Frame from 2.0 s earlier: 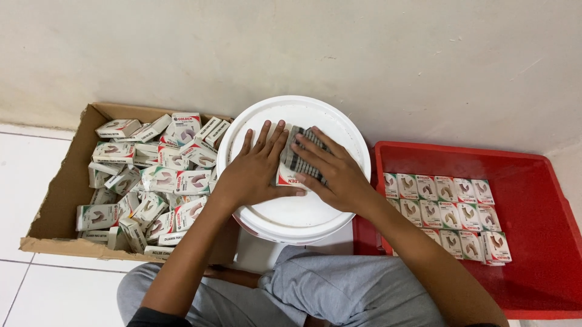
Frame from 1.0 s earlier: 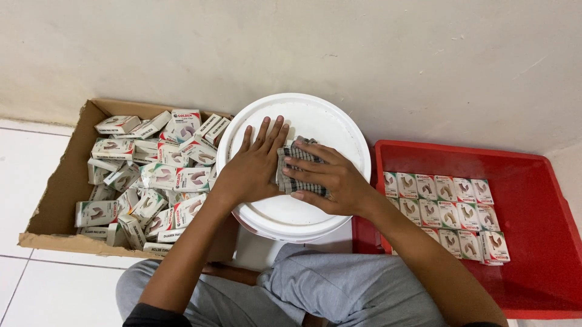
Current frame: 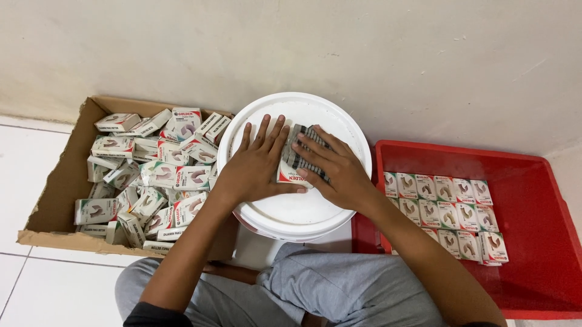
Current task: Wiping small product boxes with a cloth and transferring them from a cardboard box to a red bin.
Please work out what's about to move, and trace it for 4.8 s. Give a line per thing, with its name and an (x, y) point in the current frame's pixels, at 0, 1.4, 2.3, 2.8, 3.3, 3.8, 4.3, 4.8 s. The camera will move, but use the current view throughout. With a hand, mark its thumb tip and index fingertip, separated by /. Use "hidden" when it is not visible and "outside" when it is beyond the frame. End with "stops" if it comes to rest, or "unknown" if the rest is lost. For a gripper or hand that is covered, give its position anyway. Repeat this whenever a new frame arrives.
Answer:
gray checkered cloth: (306, 151) (298, 165) (308, 147) (307, 148) (303, 156) (302, 167) (301, 166) (304, 156)
right hand: (302, 171)/(292, 146) (291, 192)/(281, 164) (301, 169)/(298, 139) (299, 173)/(296, 143) (296, 180)/(290, 150) (293, 200)/(285, 166) (292, 207)/(283, 165) (293, 191)/(289, 151)

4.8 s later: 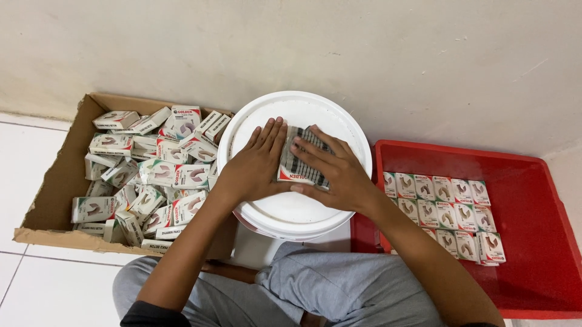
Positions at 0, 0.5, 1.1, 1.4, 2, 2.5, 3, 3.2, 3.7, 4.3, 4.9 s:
gray checkered cloth: (306, 154) (308, 149) (307, 150) (306, 153) (305, 157) (300, 165) (304, 159) (304, 155) (338, 134) (343, 137) (343, 137)
left hand: (301, 191)/(286, 129) (303, 191)/(286, 129) (306, 193)/(287, 130) (305, 192)/(285, 129) (305, 192)/(285, 129) (294, 195)/(282, 129) (301, 191)/(284, 130) (304, 193)/(286, 127) (303, 192)/(283, 134) (299, 194)/(286, 131) (289, 192)/(284, 128)
right hand: (294, 189)/(291, 150) (299, 175)/(294, 142) (306, 167)/(291, 148) (301, 170)/(290, 150) (298, 175)/(287, 154) (293, 188)/(281, 167) (294, 183)/(286, 157) (298, 175)/(288, 154) (329, 150)/(317, 129) (307, 174)/(313, 131) (301, 193)/(311, 133)

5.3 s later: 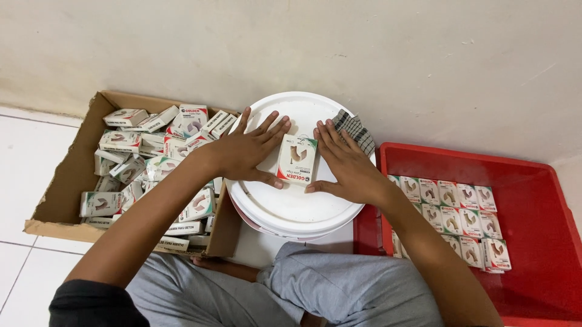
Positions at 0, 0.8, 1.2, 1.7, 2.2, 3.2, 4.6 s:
gray checkered cloth: (351, 134) (351, 134) (351, 134) (351, 134) (343, 131) (311, 144) (312, 164)
left hand: (287, 188)/(289, 127) (280, 194)/(292, 134) (289, 172)/(277, 158) (301, 178)/(291, 132) (309, 195)/(300, 125) (310, 199)/(298, 138) (304, 204)/(298, 138)
right hand: (305, 190)/(313, 134) (319, 145)/(320, 139) (305, 160)/(312, 165) (297, 186)/(314, 154) (326, 183)/(322, 148) (307, 168)/(300, 144) (304, 184)/(290, 167)

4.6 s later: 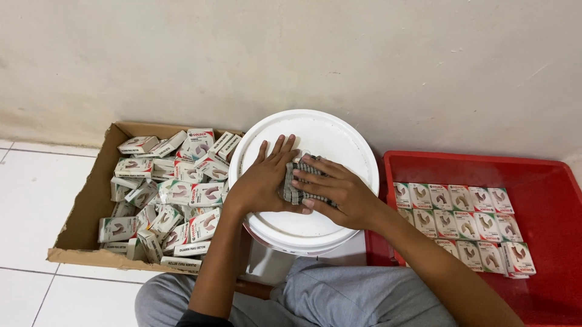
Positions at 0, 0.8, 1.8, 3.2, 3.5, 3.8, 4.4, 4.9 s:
gray checkered cloth: (308, 182) (314, 173) (313, 169) (308, 175) (313, 161) (309, 179) (311, 178) (313, 170)
left hand: (309, 219)/(299, 154) (310, 216)/(300, 153) (311, 210)/(296, 144) (311, 208)/(295, 143) (314, 207)/(296, 145) (308, 207)/(294, 143) stops
right hand: (306, 200)/(292, 184) (306, 199)/(298, 167) (313, 184)/(301, 163) (308, 196)/(293, 181) (311, 184)/(299, 162) (306, 202)/(292, 184) (303, 220)/(292, 180) (304, 203)/(297, 167)

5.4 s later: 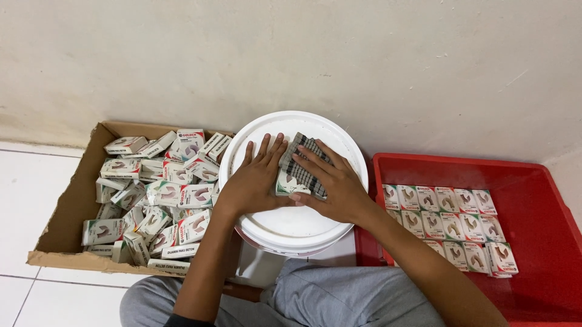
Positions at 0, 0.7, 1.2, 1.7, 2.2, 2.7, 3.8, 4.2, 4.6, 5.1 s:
gray checkered cloth: (305, 163) (305, 163) (303, 168) (300, 178) (302, 172) (306, 164) (303, 169) (302, 175) (307, 162) (302, 174)
right hand: (293, 197)/(293, 160) (293, 202)/(292, 160) (292, 211)/(288, 165) (291, 221)/(282, 182) (293, 206)/(285, 171) (294, 197)/(293, 160) (292, 209)/(288, 167) (294, 215)/(286, 177) (293, 202)/(295, 156) (292, 215)/(286, 175)

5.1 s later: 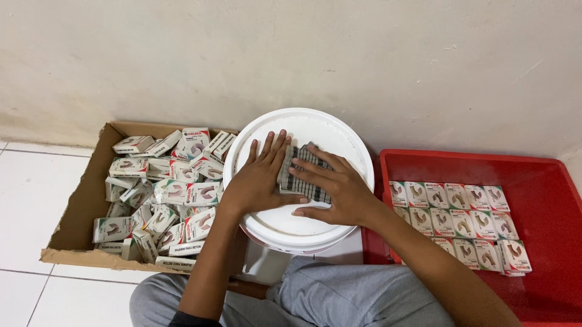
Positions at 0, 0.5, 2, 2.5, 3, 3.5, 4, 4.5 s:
right hand: (296, 214)/(289, 173) (296, 219)/(287, 180) (296, 198)/(297, 158) (295, 213)/(288, 174) (296, 219)/(286, 182) (297, 208)/(292, 168) (297, 197)/(296, 157) (297, 217)/(289, 185)

